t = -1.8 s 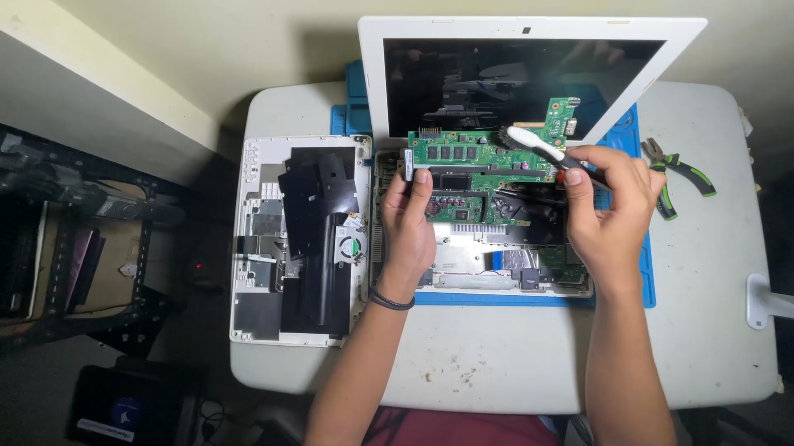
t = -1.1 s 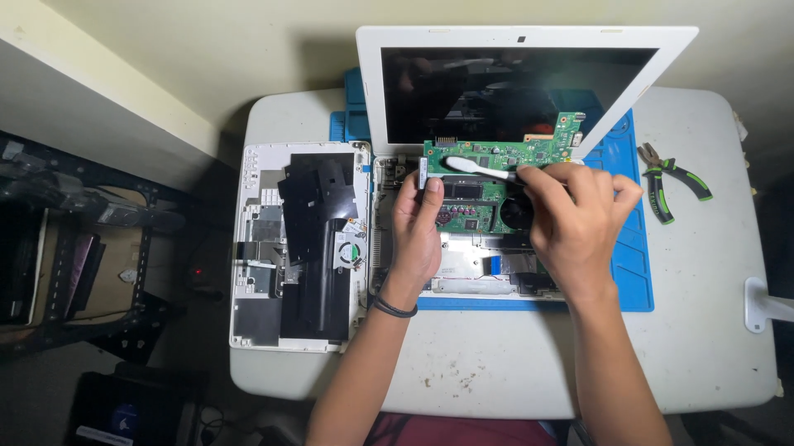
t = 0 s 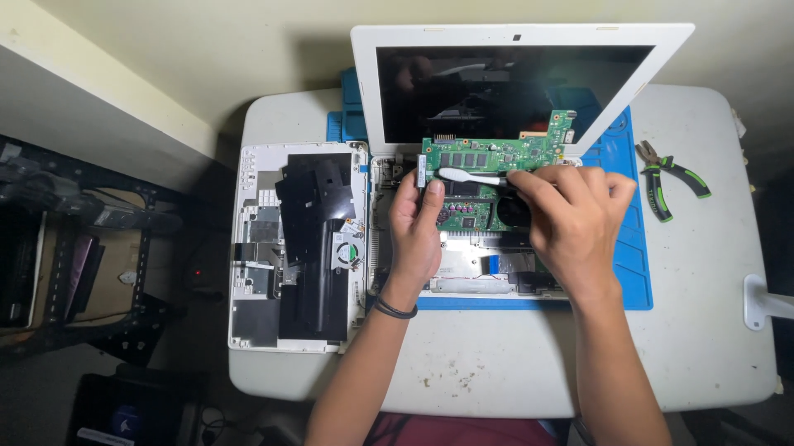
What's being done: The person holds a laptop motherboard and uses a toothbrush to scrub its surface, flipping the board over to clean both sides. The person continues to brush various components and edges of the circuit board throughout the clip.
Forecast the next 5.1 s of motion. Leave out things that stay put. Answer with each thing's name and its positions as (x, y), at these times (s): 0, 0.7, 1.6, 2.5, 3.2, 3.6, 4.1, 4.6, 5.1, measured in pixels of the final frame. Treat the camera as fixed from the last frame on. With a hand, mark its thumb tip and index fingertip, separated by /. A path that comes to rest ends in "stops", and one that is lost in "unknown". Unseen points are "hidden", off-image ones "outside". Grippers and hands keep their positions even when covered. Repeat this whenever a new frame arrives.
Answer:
green laptop motherboard: (489, 188) (492, 190) (485, 190) (465, 210) (465, 211) (466, 211) (459, 210) (452, 220) (452, 220)
white and black toothbrush: (501, 181) (514, 170) (545, 163) (538, 193) (550, 182) (561, 174) (545, 181) (545, 190) (526, 204)
left hand: (435, 185)/(437, 161) (440, 187)/(442, 165) (395, 184)/(422, 162) (394, 186)/(460, 151) (392, 187)/(456, 155) (391, 188)/(462, 157) (384, 188)/(454, 155) (374, 188)/(456, 160) (376, 188)/(408, 176)
right hand: (537, 177)/(511, 175) (561, 174)/(530, 167) (556, 172)/(557, 162) (564, 192)/(549, 194) (579, 180)/(559, 183) (592, 179)/(574, 178) (572, 181)/(554, 182) (570, 186)/(557, 193) (551, 201)/(539, 206)

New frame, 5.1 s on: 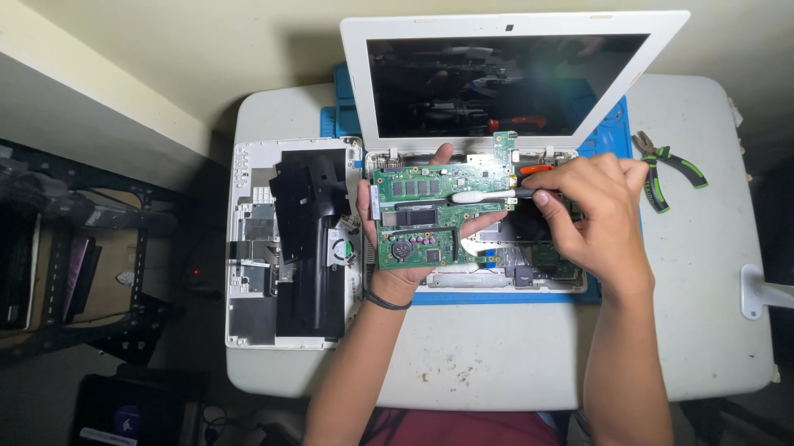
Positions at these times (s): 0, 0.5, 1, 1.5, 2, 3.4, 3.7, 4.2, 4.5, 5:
white and black toothbrush: (516, 193) (518, 191) (541, 182) (538, 167) (530, 190) (558, 166) (548, 194) (546, 187) (560, 186) (553, 174)
left hand: (365, 180)/(396, 167) (365, 179)/(452, 148) (361, 180)/(455, 148) (362, 176)/(458, 145) (358, 173)/(451, 141) (358, 173)/(454, 143) (353, 173)/(448, 141) (356, 172)/(449, 142) (351, 169)/(442, 136) (351, 168)/(443, 138)
right hand: (541, 189)/(529, 195) (544, 186)/(534, 192) (566, 174)/(555, 184) (565, 167)/(550, 171) (555, 183)/(545, 192) (588, 163)/(570, 169) (571, 185)/(560, 191) (569, 180)/(559, 190) (583, 178)/(576, 188) (577, 165)/(567, 174)

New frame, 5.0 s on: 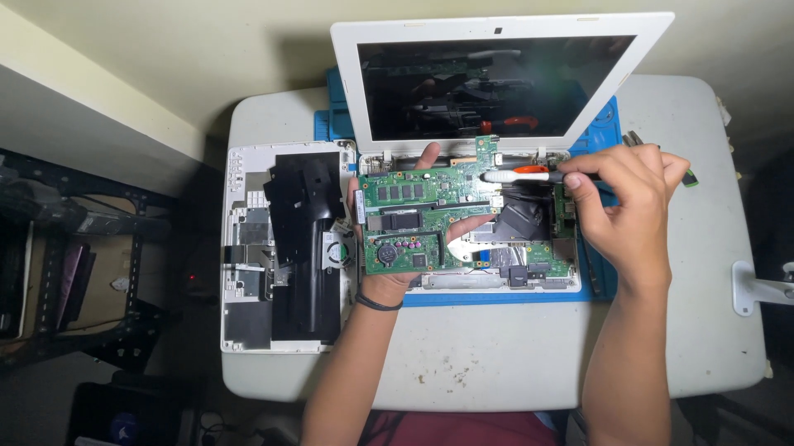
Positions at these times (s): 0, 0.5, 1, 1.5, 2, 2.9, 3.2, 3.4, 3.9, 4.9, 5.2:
green laptop motherboard: (427, 217) (427, 213) (432, 214) (433, 215) (426, 211) (425, 210) (432, 210) (433, 210) (481, 198) stops
white and black toothbrush: (548, 177) (540, 198) (503, 204) (503, 213) (531, 202) (546, 164) (495, 183) (494, 189) (611, 176) (587, 174) (566, 180)
left hand: (348, 174)/(439, 143) (350, 176)/(432, 144) (360, 179)/(441, 151) (364, 177)/(442, 149) (368, 195)/(414, 148) (348, 177)/(424, 146) (355, 186)/(421, 149) (358, 190)/(418, 150) (390, 194)/(433, 167) (459, 205)/(462, 193) (454, 204)/(450, 212)
right hand: (573, 168)/(562, 177) (560, 186)/(552, 195) (522, 192)/(519, 202) (520, 202)/(517, 214) (554, 191)/(545, 203) (565, 165)/(554, 167) (494, 192)/(501, 184) (486, 199)/(500, 174) (543, 166)/(551, 145) (585, 184)/(593, 172) (596, 178)/(583, 174)

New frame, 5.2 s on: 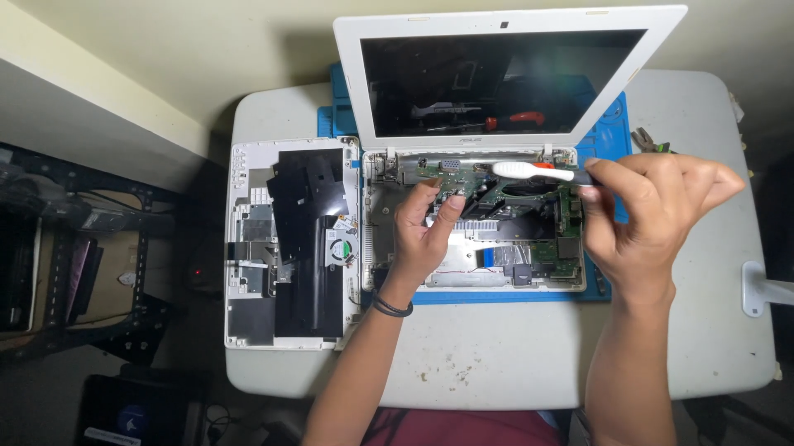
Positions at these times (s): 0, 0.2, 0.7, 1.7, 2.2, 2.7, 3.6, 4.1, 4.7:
green laptop motherboard: (486, 192) (486, 192) (479, 197) (474, 194) (480, 195) (476, 195) (474, 193) (468, 191) (462, 187)
white and black toothbrush: (573, 176) (566, 176) (551, 183) (559, 182) (552, 182) (546, 183) (554, 185) (552, 190) (573, 180)
left hand: (459, 200)/(454, 208) (460, 200)/(450, 214) (459, 201)/(457, 203) (450, 196)/(443, 207) (459, 198)/(457, 199) (456, 199)/(453, 200) (458, 201)/(454, 208) (455, 199)/(458, 186) (444, 197)/(446, 200)
right hand: (604, 174)/(591, 170) (601, 173)/(588, 167) (583, 174)/(571, 176) (591, 179)/(583, 178) (582, 174)/(575, 177) (572, 176)/(571, 178) (589, 180)/(574, 177) (580, 185)/(572, 178) (596, 180)/(593, 172)

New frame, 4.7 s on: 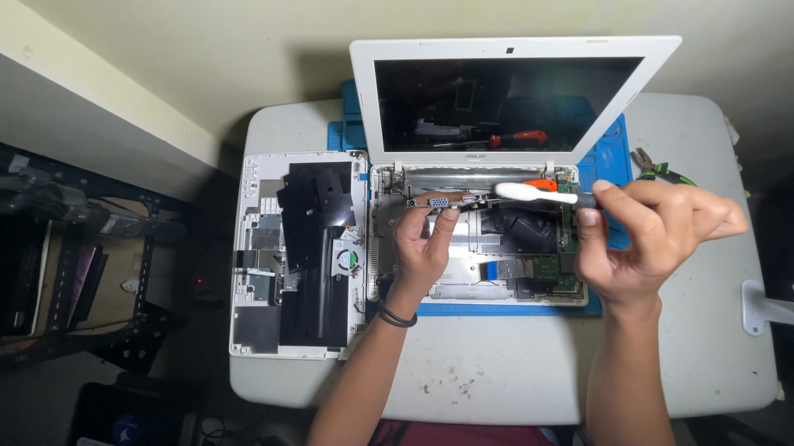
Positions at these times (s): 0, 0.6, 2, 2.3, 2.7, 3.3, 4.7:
green laptop motherboard: (469, 203) (467, 202) (463, 205) (462, 218) (469, 237) stops
white and black toothbrush: (577, 199) (570, 195) (558, 221) (526, 255) (510, 210) (475, 205) (481, 196)
left hand: (451, 212)/(453, 216) (452, 213)/(436, 228) (439, 199)/(446, 169) (388, 195)/(444, 162) (396, 193)/(464, 158) (404, 199)/(465, 165) (412, 194)/(468, 162)
right hand: (600, 200)/(596, 192) (592, 198)/(587, 189) (521, 243)/(531, 229) (529, 258)/(543, 258) (534, 215)/(511, 208) (494, 210)/(488, 192) (506, 198)/(497, 193)

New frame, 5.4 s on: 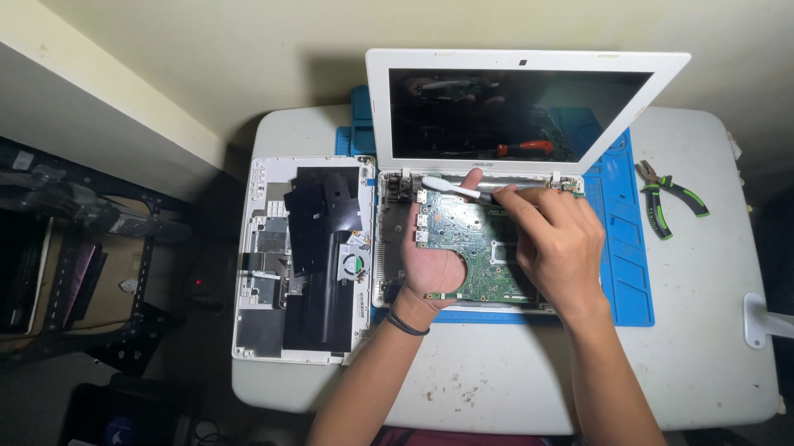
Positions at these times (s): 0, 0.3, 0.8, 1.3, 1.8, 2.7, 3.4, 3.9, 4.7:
white and black toothbrush: (481, 196) (476, 199) (482, 193) (491, 198) (489, 210) (493, 206) (493, 215) (474, 225) (467, 227)
left hand: (417, 199)/(469, 168) (405, 202)/(465, 164) (413, 202)/(463, 166) (413, 202)/(463, 176) (416, 199)/(478, 179) (417, 202)/(469, 192) (418, 202)/(478, 186) (426, 198)/(488, 182) (425, 200)/(486, 175)
right hand: (520, 200)/(497, 197) (523, 203)/(492, 200) (528, 200)/(501, 200) (532, 203)/(509, 203) (522, 211)/(508, 210) (518, 206)/(513, 206) (519, 211)/(513, 213) (496, 222)/(492, 222) (492, 223)/(487, 222)

